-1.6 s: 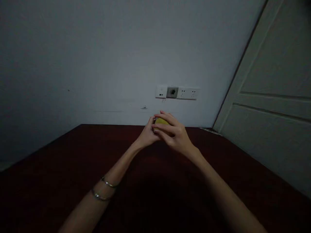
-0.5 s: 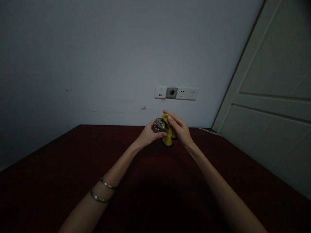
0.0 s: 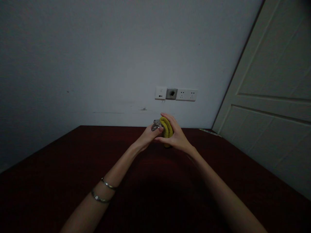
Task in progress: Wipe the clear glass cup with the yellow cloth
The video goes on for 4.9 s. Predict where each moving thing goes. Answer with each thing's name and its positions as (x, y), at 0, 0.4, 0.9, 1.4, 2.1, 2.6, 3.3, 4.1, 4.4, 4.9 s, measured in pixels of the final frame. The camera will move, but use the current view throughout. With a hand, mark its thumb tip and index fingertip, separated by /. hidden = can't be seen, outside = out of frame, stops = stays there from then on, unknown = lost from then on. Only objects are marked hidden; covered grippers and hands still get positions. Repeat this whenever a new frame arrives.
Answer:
clear glass cup: (157, 126) (163, 127) (160, 127) (160, 129) (158, 132) (158, 133) (163, 132) (160, 131) (161, 128) (161, 128)
left hand: (164, 128)/(165, 126) (164, 142)/(168, 127) (168, 140)/(162, 120) (168, 139)/(161, 122) (168, 141)/(162, 121) (170, 143)/(164, 123) (172, 145)/(165, 122) (170, 140)/(163, 120) stops
right hand: (157, 139)/(160, 115) (161, 132)/(166, 113) (162, 121)/(163, 116) (172, 113)/(161, 115) (160, 126)/(154, 125) (159, 128)/(152, 125) (166, 120)/(160, 119) (162, 125)/(158, 121) (166, 123)/(162, 119) (167, 123)/(162, 119)

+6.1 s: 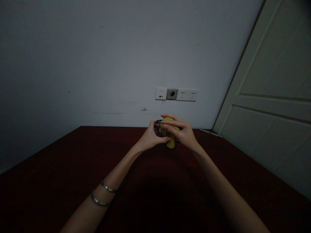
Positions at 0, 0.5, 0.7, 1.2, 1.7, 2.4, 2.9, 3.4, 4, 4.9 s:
left hand: (170, 139)/(162, 123) (170, 134)/(164, 125) (168, 128)/(166, 125) (167, 128)/(169, 125) (164, 143)/(157, 115) (163, 142)/(160, 122) (167, 146)/(164, 123) (168, 144)/(165, 122) (166, 143)/(162, 120) (167, 146)/(164, 123)
right hand: (164, 127)/(161, 124) (174, 124)/(167, 116) (167, 137)/(165, 114) (160, 139)/(165, 113) (163, 128)/(167, 114) (161, 123)/(159, 119) (168, 122)/(163, 118) (167, 121)/(163, 117) (162, 123)/(159, 117) (162, 123)/(158, 121)

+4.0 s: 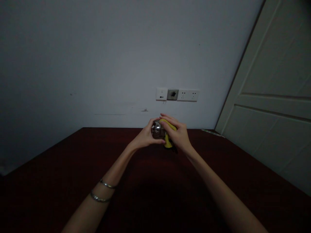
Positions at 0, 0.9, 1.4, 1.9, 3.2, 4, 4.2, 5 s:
yellow cloth: (168, 132) (170, 133) (172, 131) (169, 130) (163, 123) (169, 130) (169, 130) (168, 136)
left hand: (166, 143)/(162, 120) (167, 146)/(164, 123) (170, 144)/(166, 125) (168, 140)/(164, 125) (165, 138)/(160, 122) (167, 131)/(165, 127) (167, 131)/(166, 129) (164, 140)/(155, 118)
right hand: (162, 123)/(159, 118) (162, 123)/(158, 121) (165, 121)/(161, 118) (164, 124)/(160, 118) (158, 131)/(152, 127) (162, 139)/(165, 111) (159, 140)/(163, 112) (161, 127)/(163, 119)

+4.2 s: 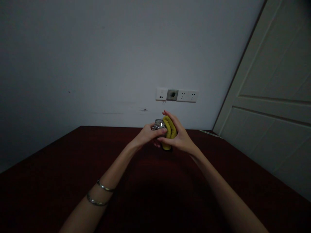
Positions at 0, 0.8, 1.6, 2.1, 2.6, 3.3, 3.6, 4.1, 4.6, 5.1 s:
clear glass cup: (159, 125) (158, 129) (159, 131) (160, 132) (161, 134) (161, 133) (155, 134) (156, 133) (157, 131) (158, 129)
yellow cloth: (169, 130) (168, 136) (168, 134) (170, 136) (171, 133) (171, 128) (163, 133) (161, 134) (168, 130) (170, 129)
left hand: (167, 131)/(165, 129) (164, 140)/(155, 118) (167, 145)/(162, 117) (167, 145)/(163, 121) (168, 146)/(164, 123) (169, 145)/(165, 122) (164, 143)/(161, 126) (164, 141)/(164, 131) (169, 142)/(163, 121) (170, 142)/(164, 120)
right hand: (159, 140)/(164, 111) (161, 127)/(162, 119) (169, 120)/(160, 115) (164, 122)/(161, 120) (164, 122)/(160, 120) (165, 123)/(161, 121) (157, 133)/(153, 127) (155, 136)/(151, 129) (161, 130)/(157, 124) (163, 128)/(160, 123)

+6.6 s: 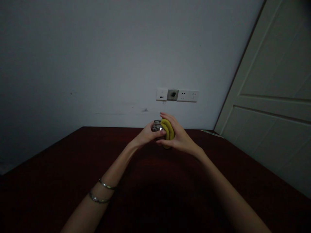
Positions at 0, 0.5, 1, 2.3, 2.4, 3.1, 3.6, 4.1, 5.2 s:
clear glass cup: (157, 126) (162, 127) (160, 129) (161, 130) (162, 130) (163, 130) (163, 129) (164, 128) (158, 126)
yellow cloth: (168, 130) (170, 128) (170, 127) (171, 128) (171, 129) (173, 128) (174, 129) (174, 130) (166, 123)
left hand: (166, 132)/(163, 126) (168, 143)/(163, 123) (168, 141)/(164, 121) (168, 141)/(164, 120) (168, 142)/(164, 121) (171, 142)/(167, 123) (171, 142)/(168, 124) (172, 140)/(167, 123) (170, 136)/(166, 124)
right hand: (159, 143)/(160, 115) (162, 136)/(164, 112) (167, 124)/(160, 119) (165, 124)/(161, 118) (166, 123)/(162, 117) (168, 122)/(163, 116) (173, 119)/(167, 115) (171, 120)/(166, 115) (166, 127)/(159, 122)

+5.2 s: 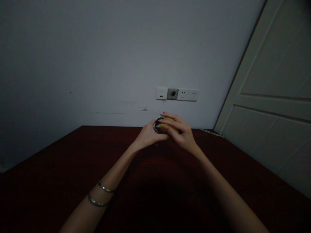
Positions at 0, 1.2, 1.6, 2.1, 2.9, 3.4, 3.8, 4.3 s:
clear glass cup: (158, 126) (159, 124) (164, 125) (159, 130) (160, 130) (160, 131) (160, 132) (158, 133)
yellow cloth: (166, 123) (168, 130) (172, 127) (169, 133) (171, 131) (171, 133) (172, 130) (167, 130)
left hand: (169, 137)/(166, 123) (166, 128)/(165, 136) (165, 140)/(163, 126) (165, 143)/(163, 125) (169, 146)/(163, 124) (169, 147)/(164, 123) (168, 146)/(166, 122) (168, 145)/(166, 124)
right hand: (166, 127)/(159, 122) (158, 140)/(162, 113) (164, 128)/(169, 111) (159, 127)/(161, 123) (169, 120)/(163, 114) (167, 120)/(162, 116) (164, 126)/(159, 120) (161, 130)/(156, 123)

